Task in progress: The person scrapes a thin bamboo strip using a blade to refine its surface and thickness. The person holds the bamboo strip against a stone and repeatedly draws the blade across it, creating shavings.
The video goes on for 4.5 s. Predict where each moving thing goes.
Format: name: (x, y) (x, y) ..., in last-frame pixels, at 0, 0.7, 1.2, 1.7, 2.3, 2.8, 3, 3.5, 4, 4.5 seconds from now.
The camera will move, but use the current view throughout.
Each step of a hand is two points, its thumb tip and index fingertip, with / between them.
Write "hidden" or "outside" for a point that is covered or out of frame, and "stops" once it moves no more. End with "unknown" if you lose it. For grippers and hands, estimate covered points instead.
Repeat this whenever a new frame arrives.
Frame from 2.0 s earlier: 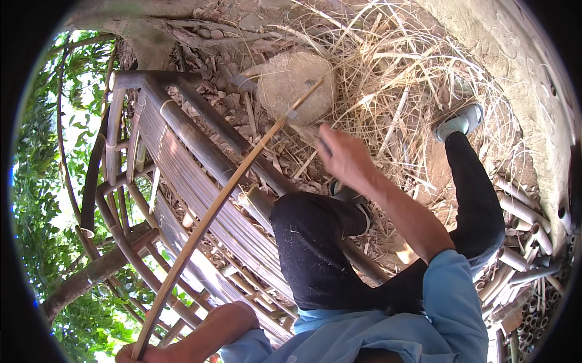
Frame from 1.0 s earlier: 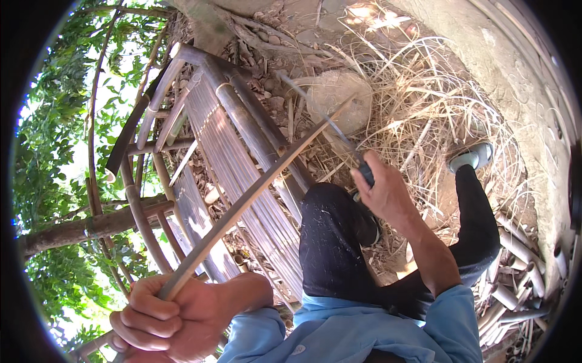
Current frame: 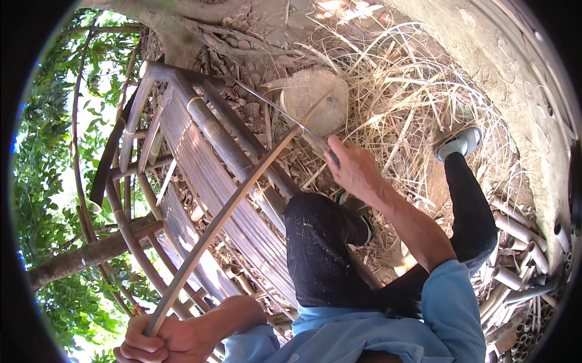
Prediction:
long thin bamboo strip: (229, 209) (234, 191) (210, 205) (218, 199) (208, 203) (225, 224) (228, 214) (233, 195) (226, 188) (206, 146)
machete with dark handle: (291, 119) (309, 110) (278, 131) (269, 127) (353, 131) (208, 248) (286, 131) (278, 124) (270, 134) (346, 114)
left hand: outside (108, 360)/(128, 355) (108, 362)/(106, 353) (110, 352)/(128, 358) (109, 361)/(108, 350) outside outside outside outside/(132, 362) (61, 300)/(58, 283)
right hand: (322, 164)/(328, 158) (339, 136)/(340, 129) (317, 175)/(321, 165) (316, 160)/(321, 156) (358, 147)/(360, 139) (294, 248)/(290, 232) (321, 184)/(328, 179) (321, 149)/(323, 147) (314, 163)/(319, 159) (355, 138)/(361, 134)

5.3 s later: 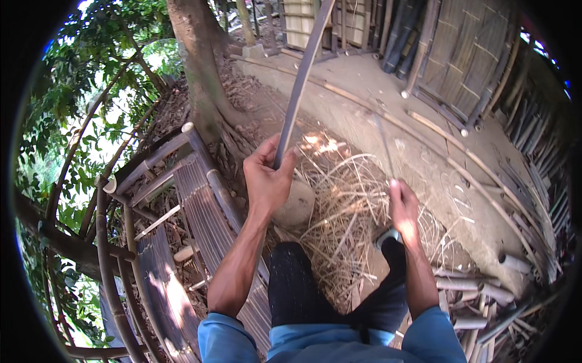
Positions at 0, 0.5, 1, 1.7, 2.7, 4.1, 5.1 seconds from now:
long thin bamboo strip: (304, 73) (366, 141) (377, 159) (351, 189) (349, 200) (366, 209) (360, 200)
machete with dark handle: (387, 154) (340, 189) (415, 143) (372, 199) (381, 161) (362, 180) (350, 236)
left hand: (293, 150)/(289, 137) (329, 230)/(331, 216) (313, 277)/(314, 265) (321, 270)/(325, 262) (322, 271)/(324, 253) (335, 256)/(337, 245) (304, 293)/(306, 286)
right hand: (390, 183)/(388, 190) (352, 221)/(370, 221) (418, 162)/(431, 177) (378, 213)/(397, 213) (394, 189)/(404, 198) (375, 209)/(375, 218) (368, 241)/(380, 243)

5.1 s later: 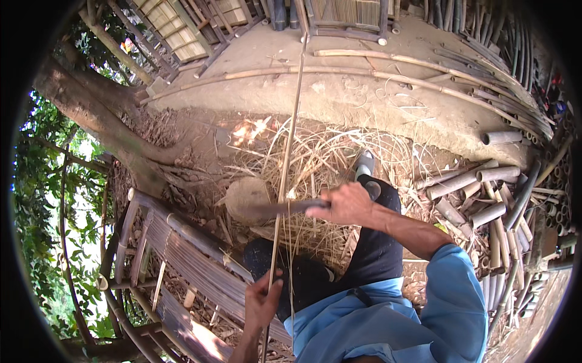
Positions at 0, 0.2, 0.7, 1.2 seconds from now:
long thin bamboo strip: (286, 168) (287, 175) (308, 179) (293, 148)
machete with dark handle: (296, 207) (299, 156) (331, 127) (346, 77)
left hand: (281, 283)/(282, 274) (275, 309)/(277, 302) (269, 298)/(267, 292) (260, 286)/(260, 281)
right hand: (313, 204)/(335, 195) (326, 157)/(337, 155) (340, 140)/(354, 147) (365, 96)/(376, 114)

